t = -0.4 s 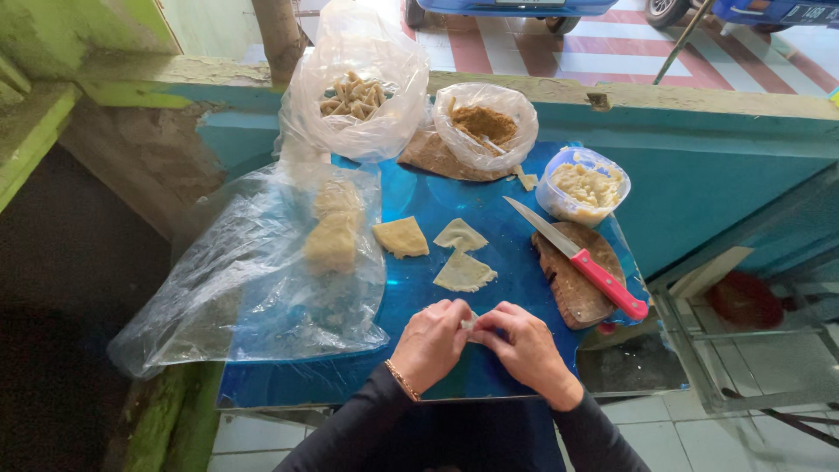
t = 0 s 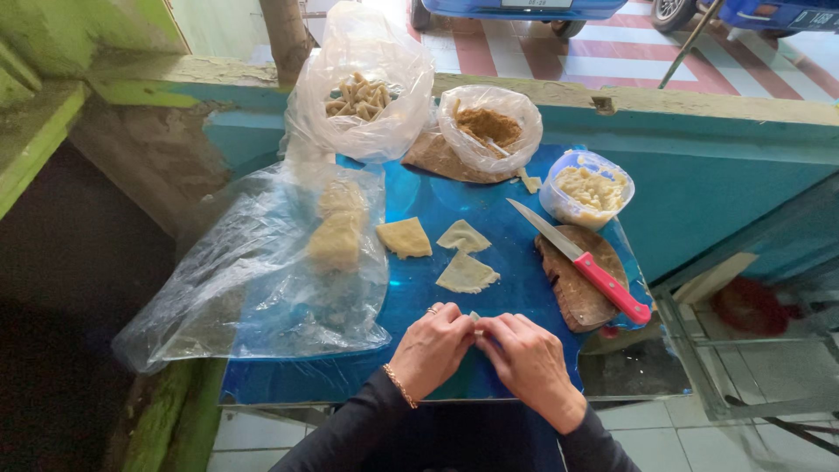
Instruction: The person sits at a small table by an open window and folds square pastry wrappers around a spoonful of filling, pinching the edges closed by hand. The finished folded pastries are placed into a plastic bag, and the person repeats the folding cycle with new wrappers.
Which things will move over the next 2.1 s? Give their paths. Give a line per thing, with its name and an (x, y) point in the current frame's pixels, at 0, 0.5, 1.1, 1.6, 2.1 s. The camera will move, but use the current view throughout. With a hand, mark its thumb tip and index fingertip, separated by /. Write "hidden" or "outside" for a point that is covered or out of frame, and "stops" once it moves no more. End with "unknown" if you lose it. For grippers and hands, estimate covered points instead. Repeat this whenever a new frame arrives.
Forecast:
small folded pastry: (475, 323) (476, 322) (478, 319) (470, 302) (428, 25)
left hand: (472, 338)/(468, 329) (472, 330)/(465, 327) (473, 323)/(466, 320) (465, 306)/(464, 303) (438, 298)/(439, 290)
right hand: (483, 342)/(482, 331) (481, 329)/(485, 321) (481, 328)/(483, 318) (473, 317)/(472, 304) (445, 43)/(437, 22)

